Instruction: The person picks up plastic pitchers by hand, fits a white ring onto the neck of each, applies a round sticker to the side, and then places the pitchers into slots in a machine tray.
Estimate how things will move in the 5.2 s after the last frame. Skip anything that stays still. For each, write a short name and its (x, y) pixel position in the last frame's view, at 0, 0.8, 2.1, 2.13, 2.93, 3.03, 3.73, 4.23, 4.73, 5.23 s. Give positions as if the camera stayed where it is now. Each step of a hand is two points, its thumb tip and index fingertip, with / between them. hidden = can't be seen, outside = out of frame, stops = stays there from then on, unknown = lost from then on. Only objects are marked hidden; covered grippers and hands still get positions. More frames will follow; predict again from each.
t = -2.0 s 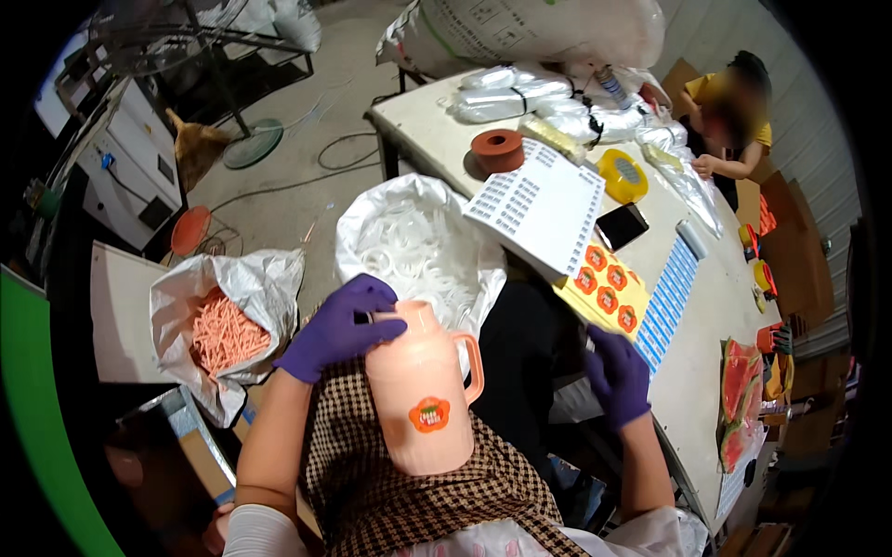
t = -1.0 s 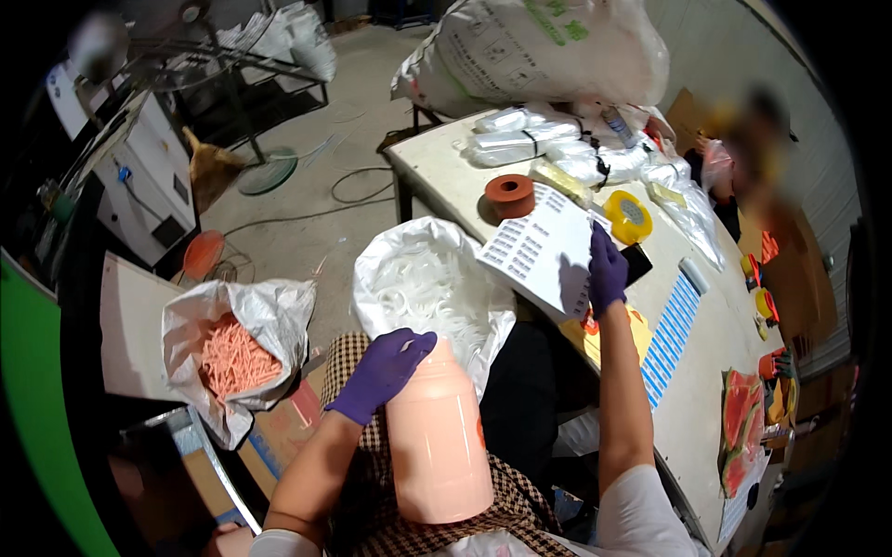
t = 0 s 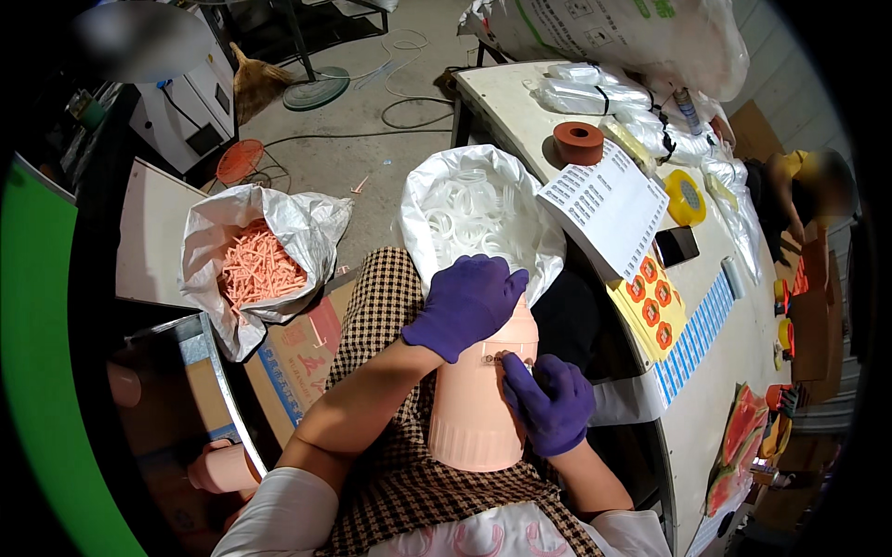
pink plastic pitcher: (481, 383) (493, 374) hidden hidden (820, 293) (820, 293) (820, 293) hidden hidden hidden
pink plastic pitcher: hidden hidden (260, 527) (260, 527) hidden hidden (467, 379) (331, 406) (352, 365) (206, 270)
small knife with wrapped handle: (521, 365) (636, 264) (671, 252) stops
left hand: (522, 277)/(494, 284) (475, 375)/(507, 269) (276, 457)/(276, 455) (272, 483)/(272, 481) (420, 378)/(384, 324) (435, 382)/(401, 324) (331, 321)/(362, 266) (383, 411)/(341, 361) (389, 369)/(361, 332) (228, 293)/(140, 284)
right hand: (514, 379)/(506, 358) (638, 260)/(657, 222) (637, 299)/(631, 281) (615, 301)/(609, 284) (486, 372)/(476, 348) (453, 395)/(450, 341) (508, 378)/(503, 357) (401, 429)/(383, 401) (391, 402)/(371, 374) (517, 229)/(519, 218)

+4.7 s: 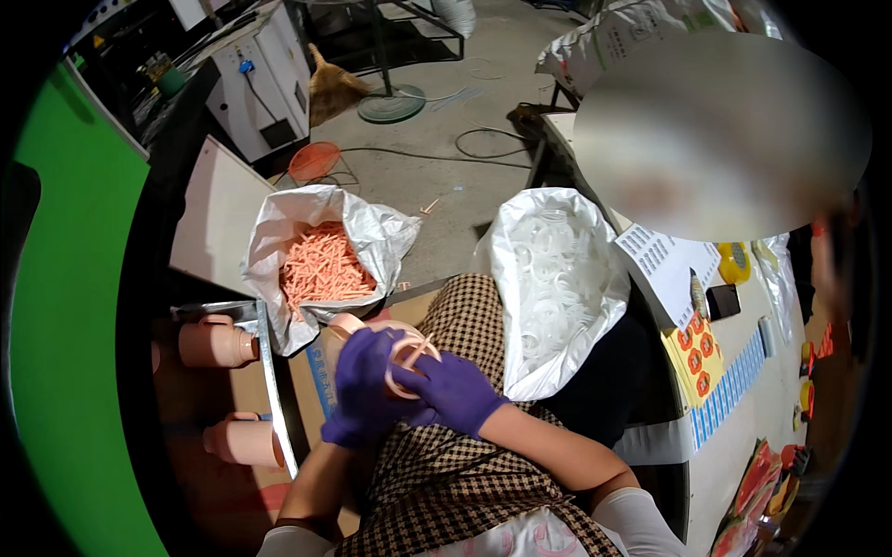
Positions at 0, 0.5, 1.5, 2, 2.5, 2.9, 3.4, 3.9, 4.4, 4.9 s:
pink plastic pitcher: (390, 359) (265, 246) (384, 360) (390, 358) (374, 355) (412, 356) (405, 348) (428, 352) (534, 358) (530, 361)
white plastic ring: hidden hidden (458, 372) (458, 374) (417, 370) hidden hidden hidden hidden hidden
left hand: (420, 374)/(399, 334) (278, 275)/(193, 247) (408, 379)/(381, 335) (419, 378)/(396, 328) (434, 388)/(423, 341) (431, 394)/(412, 338) (419, 390)/(405, 326) (444, 394)/(443, 330) (493, 449)/(516, 444) (499, 427)/(527, 441)
right hand: (415, 407)/(401, 377) (554, 261)/(557, 251) (462, 382)/(462, 358) (460, 392)/(452, 369) (420, 389)/(415, 376) (404, 382)/(396, 364) (407, 378)/(405, 370) (420, 397)/(417, 392) (676, 424)/(691, 416) (679, 422)/(687, 422)

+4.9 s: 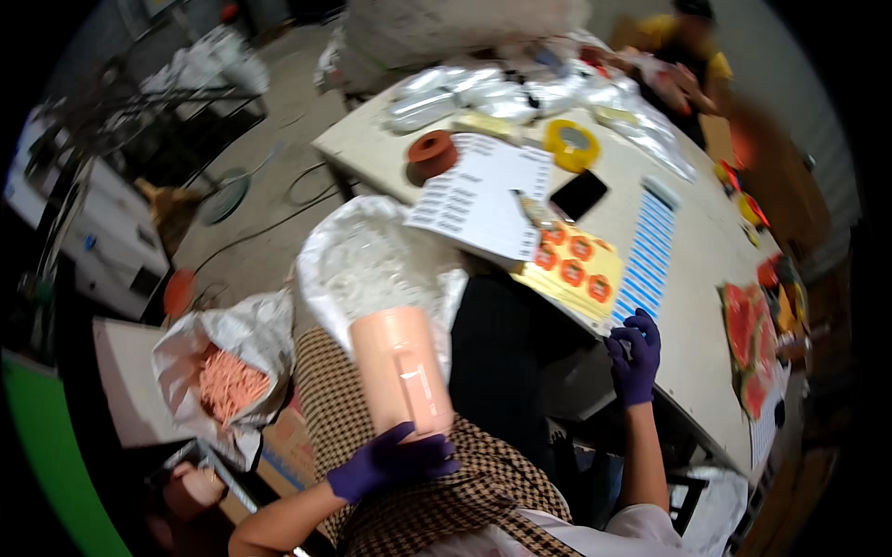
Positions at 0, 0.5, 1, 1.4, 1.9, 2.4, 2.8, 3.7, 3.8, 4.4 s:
pink plastic pitcher: (401, 376) (408, 381) (328, 406) (421, 401) (421, 400) (421, 400) (413, 396) (399, 407) (396, 398) (414, 185)
small knife with wrapped handle: (534, 210) (534, 210) (534, 210) (534, 210) (534, 210) (534, 210) (534, 210) (535, 209) (539, 205) (486, 194)
round orange sticker: (598, 288) (598, 288) (598, 288) (601, 280) (600, 289) (616, 337) (423, 398) (427, 447) (435, 426) hidden
small blue label: (620, 334) (406, 331) (417, 362) hidden hidden hidden hidden hidden hidden hidden
left hand: (413, 446)/(448, 444) (424, 458)/(465, 461) (253, 418)/(223, 369) (382, 345)/(397, 325) (532, 318)/(570, 276) (524, 293)/(562, 244) (330, 351)/(326, 290) (364, 378)/(354, 357) (368, 365)/(341, 351) (450, 136)/(415, 130)
right hand: (608, 339)/(616, 335) (400, 325)/(408, 318) (457, 346)/(458, 317) (594, 280)/(606, 264) (599, 285)/(605, 276) (615, 325)/(615, 318) (427, 382)/(422, 324) (532, 226)/(540, 199) (534, 212)/(542, 186) (482, 201)/(484, 195)

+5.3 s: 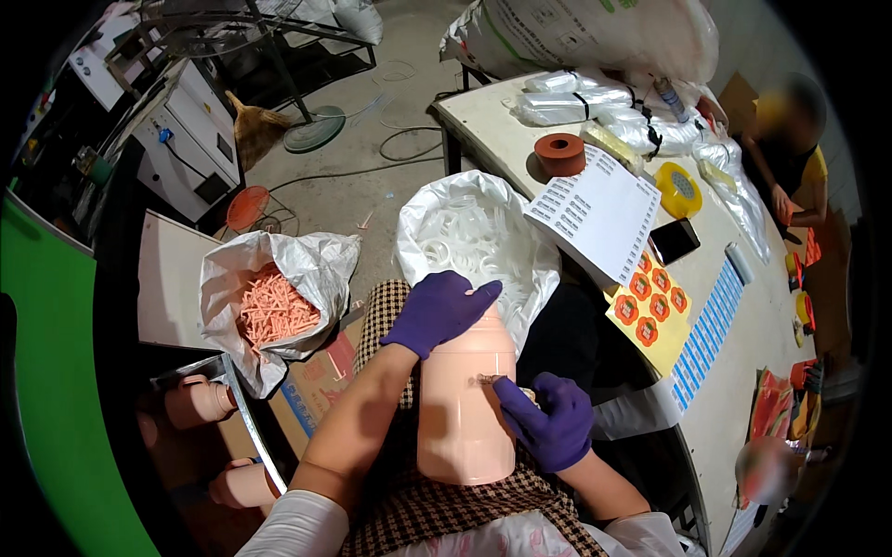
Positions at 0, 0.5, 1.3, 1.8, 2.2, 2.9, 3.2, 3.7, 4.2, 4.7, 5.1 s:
pink plastic pitcher: (467, 394) (468, 397) (550, 404) (544, 404) (506, 393) (585, 269) (812, 182) stops
small knife with wrapped handle: (513, 389) (509, 385) (684, 327) stops
round orange sticker: hidden hidden hidden (538, 430) (509, 410) hidden hidden hidden hidden hidden hidden
white sack of plastic rings: (477, 244) (477, 244) (477, 244) (477, 244) (477, 244) (477, 244) (477, 244) (477, 244) (477, 244) (477, 244) (481, 280)
left hand: (492, 293)/(468, 300) (493, 305)/(474, 298) (481, 424)/(535, 316) (464, 427)/(489, 294) (446, 421)/(453, 290) (407, 313)/(402, 289) (422, 331)/(425, 318) (432, 342)/(434, 327) (436, 355)/(437, 324) (436, 365)/(440, 329) (429, 366)/(422, 340)
right hand: (513, 406)/(501, 382) (514, 406)/(491, 376) (534, 391)/(522, 354) (501, 393)/(487, 369) (501, 451)/(496, 400) (610, 337)/(606, 309) (539, 333)/(543, 311) (460, 367)/(450, 356) (454, 389)/(445, 368) (469, 376)/(457, 352) (485, 351)/(498, 350)

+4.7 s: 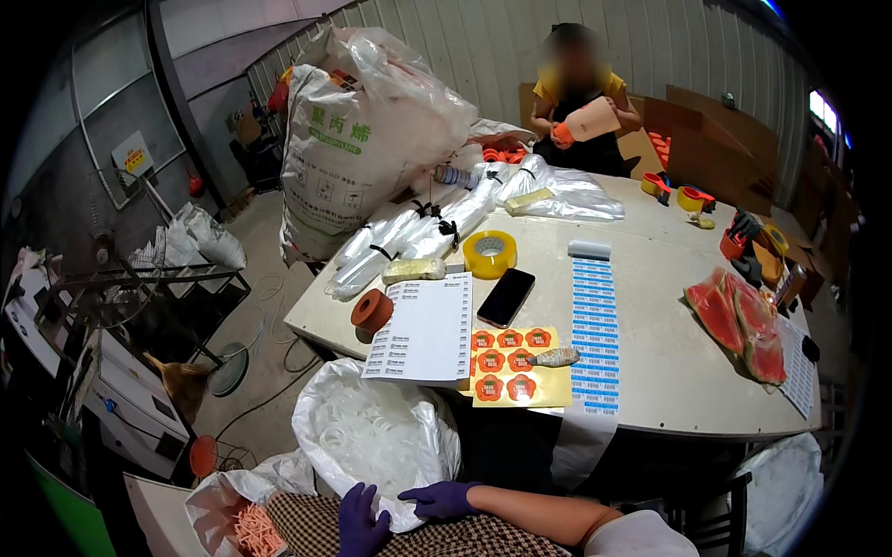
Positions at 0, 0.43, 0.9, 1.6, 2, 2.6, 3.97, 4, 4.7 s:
white sack of plastic rings: (376, 439) (373, 442) (381, 441) (375, 441) (383, 437) (368, 441) (424, 439) stops
left hand: (390, 516)/(376, 490) (389, 519)/(371, 504) (392, 538)/(369, 517) (417, 530)/(385, 501) (411, 526)/(387, 504) (389, 515)/(377, 495) outside outside outside
right hand: (417, 511)/(402, 499) (424, 487)/(435, 480) (439, 474)/(448, 472) (446, 490)/(444, 480) (408, 483)/(400, 457) (407, 454)/(385, 443) (475, 418)/(471, 416) (473, 420)/(469, 418) (470, 446)/(462, 446)

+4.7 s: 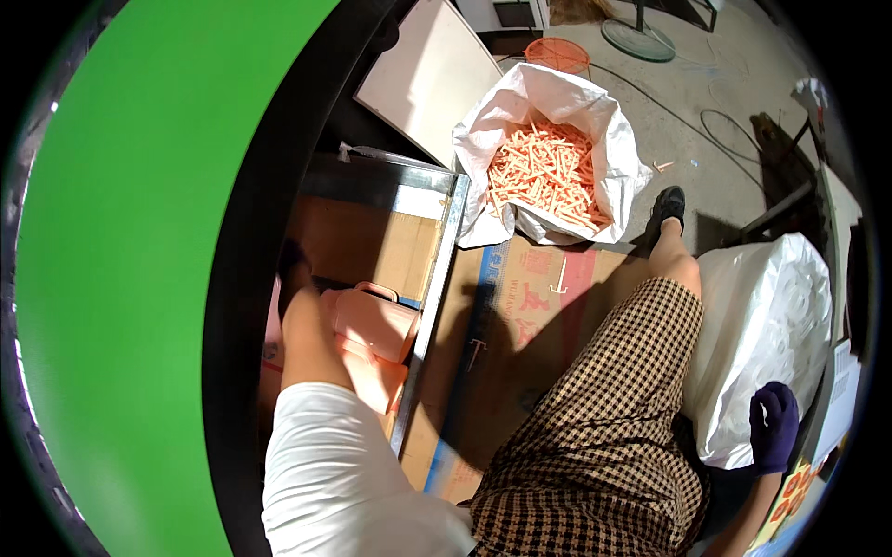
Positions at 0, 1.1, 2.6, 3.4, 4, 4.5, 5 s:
pink plastic pitcher: hidden (602, 370) (541, 124) (624, 350) (671, 377) (673, 373) (733, 403)
white plastic ring: hidden hidden hidden (769, 396) (642, 374) hidden hidden
left hand: (308, 247)/(303, 248) (603, 382)/(596, 330) (550, 146)/(458, 60) (609, 377)/(620, 304) (652, 406)/(690, 334) (650, 413)/(687, 365) (635, 452)/(648, 463)
right hand: (759, 402)/(763, 398) (648, 447)/(657, 428) (757, 363)/(763, 350) (762, 393)/(769, 391) (646, 399)/(645, 381) (620, 386)/(616, 369) (726, 555)/outside

